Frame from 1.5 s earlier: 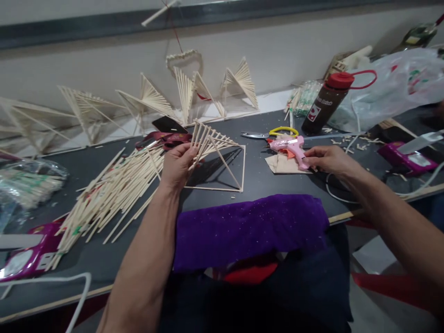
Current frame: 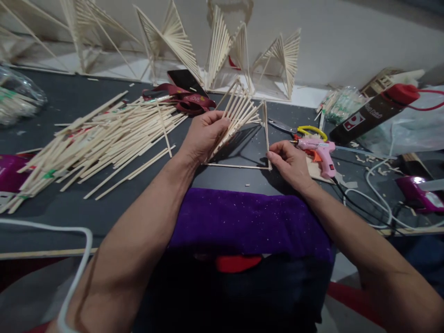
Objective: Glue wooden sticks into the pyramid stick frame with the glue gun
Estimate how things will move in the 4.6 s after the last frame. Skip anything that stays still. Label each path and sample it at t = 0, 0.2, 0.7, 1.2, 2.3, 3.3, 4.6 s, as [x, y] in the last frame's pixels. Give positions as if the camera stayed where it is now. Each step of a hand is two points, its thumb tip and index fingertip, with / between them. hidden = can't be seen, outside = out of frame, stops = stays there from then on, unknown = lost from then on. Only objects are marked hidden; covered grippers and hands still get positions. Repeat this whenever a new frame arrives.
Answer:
pyramid stick frame: [239, 131] [239, 132] [237, 130] [229, 134] [241, 131] [238, 129] [239, 141]
left hand: [230, 123]/[234, 122] [230, 121]/[234, 121] [228, 120]/[230, 117] [199, 99]/[197, 104] [224, 141]/[221, 146] [214, 116]/[211, 119] [215, 119]/[217, 116]
right hand: [268, 154]/[270, 153] [267, 155]/[269, 158] [262, 160]/[264, 164] [253, 156]/[251, 161] [272, 156]/[263, 144] [279, 141]/[276, 127] [267, 160]/[276, 168]

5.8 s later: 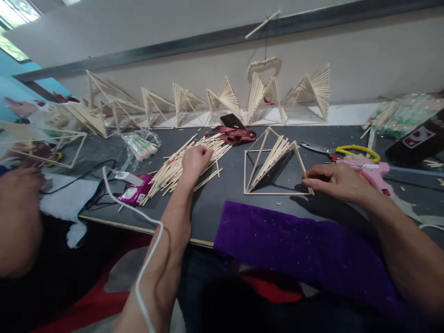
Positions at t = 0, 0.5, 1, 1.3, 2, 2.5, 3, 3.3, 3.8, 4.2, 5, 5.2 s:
single wooden stick: hidden [214, 137] [268, 120] [270, 130] [270, 147] [264, 153] stops
left hand: [214, 150]/[211, 158] [217, 151]/[217, 157] [252, 163]/[253, 162] [253, 167]/[255, 167] [247, 167]/[248, 167] [250, 181]/[253, 177] [249, 188]/[253, 182] stops
right hand: [302, 182]/[304, 185] [306, 177]/[308, 181] [273, 122]/[270, 108] [262, 108]/[267, 99] [290, 102]/[290, 106] [274, 118]/[278, 121] [272, 121]/[276, 123] [270, 120]/[275, 123] [272, 122]/[275, 125] [273, 124]/[274, 128] stops

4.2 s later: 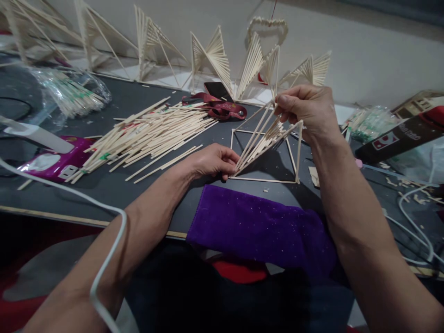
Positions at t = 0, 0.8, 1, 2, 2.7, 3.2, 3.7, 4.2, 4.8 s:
single wooden stick: [257, 136] [257, 136] [258, 135] [280, 106] [340, 99] [211, 80] [257, 127] [264, 120] [260, 129]
pink glue gun: [359, 163] [359, 163] [359, 163] [359, 163] [359, 163] [359, 163] [354, 170] [362, 168] [375, 165]
left hand: [239, 173]/[241, 169] [238, 173]/[240, 167] [239, 173]/[240, 168] [240, 149]/[236, 148] [306, 162]/[303, 156] [248, 128]/[237, 125] [258, 150]/[255, 146] [251, 156]/[250, 153] [249, 160]/[247, 157]
right hand: [276, 99]/[279, 102] [276, 102]/[278, 104] [276, 101]/[277, 106] [330, 51]/[322, 73] unknown

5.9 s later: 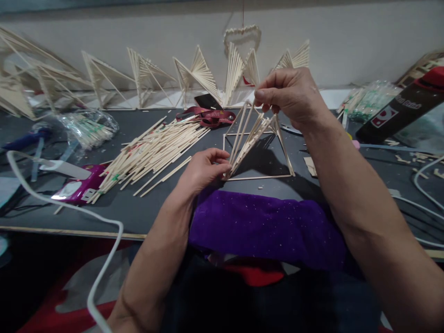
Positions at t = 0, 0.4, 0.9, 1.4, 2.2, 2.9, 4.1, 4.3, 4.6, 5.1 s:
left hand: [234, 168]/[229, 160] [232, 174]/[230, 167] [230, 176]/[230, 167] [232, 176]/[231, 169] stops
right hand: [252, 96]/[262, 97] [253, 96]/[262, 98] [252, 98]/[260, 100] [248, 97]/[256, 100] [250, 96]/[252, 97] [252, 99]/[251, 100] [250, 102]/[253, 103] stops

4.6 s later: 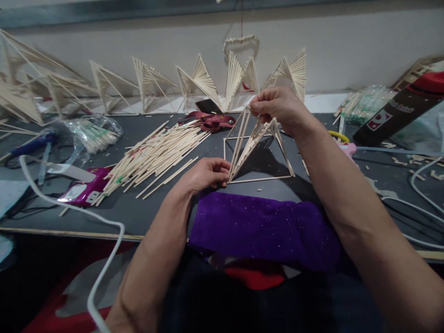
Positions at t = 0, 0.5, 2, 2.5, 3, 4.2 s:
single wooden stick: [241, 141] [241, 141] [207, 159] hidden hidden [222, 165]
scissors with yellow and orange handles: [334, 135] [334, 135] [334, 135] [334, 135] [334, 135] [315, 129]
left hand: [232, 179]/[232, 171] [233, 180]/[232, 172] [218, 132]/[217, 128] [230, 114]/[240, 134] [209, 125]/[203, 132] [223, 126]/[217, 125]
right hand: [248, 109]/[254, 110] [247, 108]/[252, 110] [212, 117]/[208, 120] unknown

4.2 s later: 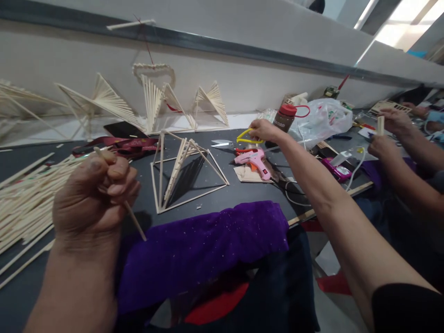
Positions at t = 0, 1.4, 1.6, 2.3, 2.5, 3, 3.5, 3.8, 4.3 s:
single wooden stick: [128, 205] [155, 287] [151, 289] [210, 284] [217, 288] [225, 288] hidden hidden hidden
scissors with yellow and orange handles: [237, 145] [246, 211] [246, 209] [293, 271] [285, 278] [277, 292] [269, 285] [272, 281] [275, 294]
left hand: [119, 164]/[114, 163] [206, 250]/[203, 255] [203, 248]/[202, 251] [236, 275]/[228, 269] [243, 281]/[235, 275] [244, 292]/[246, 280] [242, 293]/[240, 281] [239, 279]/[246, 271] [242, 291]/[252, 295]
right hand: [251, 134]/[247, 134] [258, 218]/[250, 201] [262, 218]/[246, 194] [293, 306]/[275, 250] [288, 316]/[269, 259] [275, 314]/[260, 268] [274, 286]/[256, 275] [269, 297]/[256, 264] [271, 329]/[255, 266]

